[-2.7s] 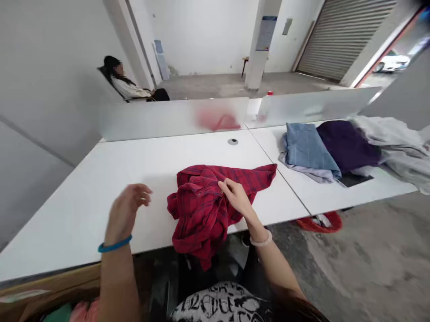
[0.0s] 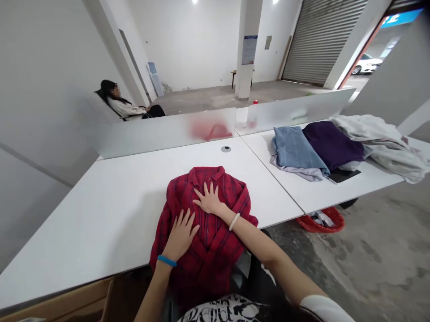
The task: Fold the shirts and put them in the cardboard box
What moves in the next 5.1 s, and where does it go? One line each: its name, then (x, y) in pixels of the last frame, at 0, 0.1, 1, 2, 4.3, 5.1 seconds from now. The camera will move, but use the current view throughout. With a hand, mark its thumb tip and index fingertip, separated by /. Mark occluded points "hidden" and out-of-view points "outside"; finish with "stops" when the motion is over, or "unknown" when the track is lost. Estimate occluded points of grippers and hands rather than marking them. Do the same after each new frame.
red plaid shirt: (203, 225) (203, 222) (202, 203) (199, 203) (199, 203) (192, 202)
left hand: (198, 225)/(196, 214) (197, 217)/(194, 206) (177, 230)/(176, 216) (211, 245)/(214, 225) (156, 279)/(155, 274) (202, 233)/(201, 220)
right hand: (192, 201)/(195, 189) (191, 194)/(193, 184) (186, 171)/(188, 165) (382, 189)/(380, 190) (281, 231)/(281, 234) (307, 190)/(302, 183)

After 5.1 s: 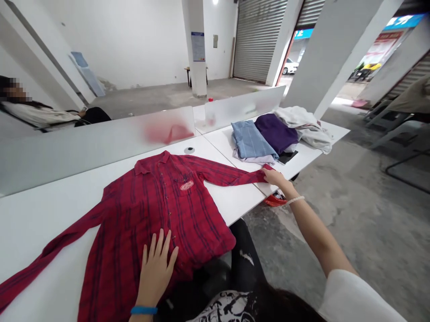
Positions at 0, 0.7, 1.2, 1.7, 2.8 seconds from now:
left hand: (174, 251)/(173, 235) (186, 237)/(184, 221) (186, 237)/(185, 221) (178, 229)/(179, 217) (162, 214)/(164, 204)

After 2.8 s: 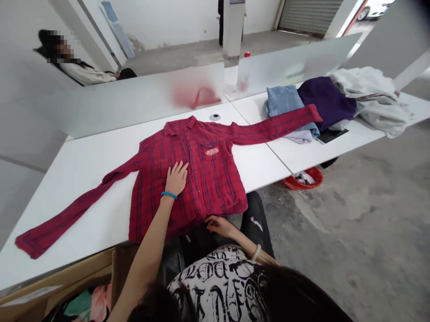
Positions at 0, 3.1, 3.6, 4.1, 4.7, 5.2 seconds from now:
left hand: (186, 171)/(188, 164) (182, 128)/(180, 129) (175, 138)/(176, 137) (176, 129)/(178, 128) (183, 130)/(182, 130) (187, 158)/(185, 159)

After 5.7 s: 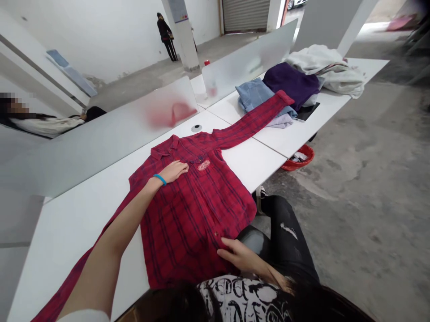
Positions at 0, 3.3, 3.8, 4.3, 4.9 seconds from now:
red plaid shirt: (193, 204) (191, 201) (193, 193) (187, 191) (185, 195)
left hand: (188, 170)/(185, 173) (173, 150)/(170, 152) (171, 143)/(168, 145) (152, 146)/(152, 145) (161, 157)/(155, 152)

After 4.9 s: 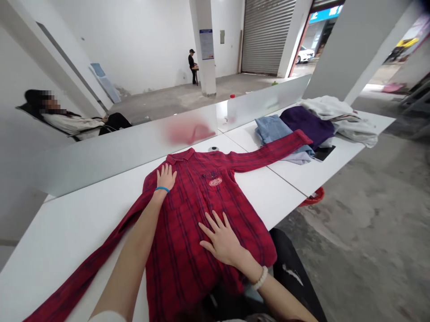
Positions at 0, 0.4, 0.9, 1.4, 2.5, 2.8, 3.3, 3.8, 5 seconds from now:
red plaid shirt: (200, 219) (201, 215) (207, 216) (209, 219) (212, 220) (213, 220) (215, 222) (212, 220) (210, 213)
left hand: (177, 172)/(172, 166) (227, 172)/(226, 167) (244, 170)/(237, 162) (229, 193)/(225, 183) outside outside/(182, 321) outside outside (46, 296)/(41, 281)
right hand: (201, 244)/(199, 224) (275, 228)/(269, 225) (273, 257)/(264, 243) (287, 247)/(279, 247) (301, 242)/(303, 241) (307, 236)/(304, 230) (314, 234)/(309, 225) (265, 241)/(256, 227) (214, 250)/(206, 235)

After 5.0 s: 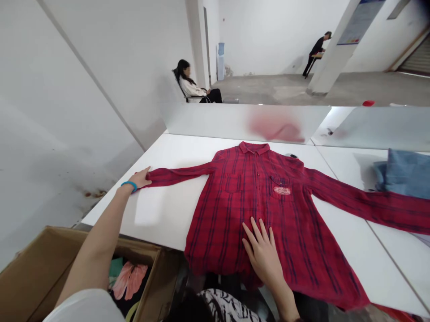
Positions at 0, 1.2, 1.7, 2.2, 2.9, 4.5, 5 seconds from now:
red plaid shirt: (255, 210) (255, 208) (253, 207) (249, 208) (246, 203) (245, 210) (241, 208)
left hand: (150, 180)/(151, 171) (149, 166)/(141, 164) (146, 150)/(137, 150) (189, 122)/(182, 118) (178, 125)/(172, 117) unknown
right hand: (244, 241)/(243, 224) (244, 240)/(242, 223) (244, 238)/(241, 222) (259, 181)/(255, 179) (252, 154)/(253, 153) (294, 133)/(293, 132) (280, 167)/(287, 165)

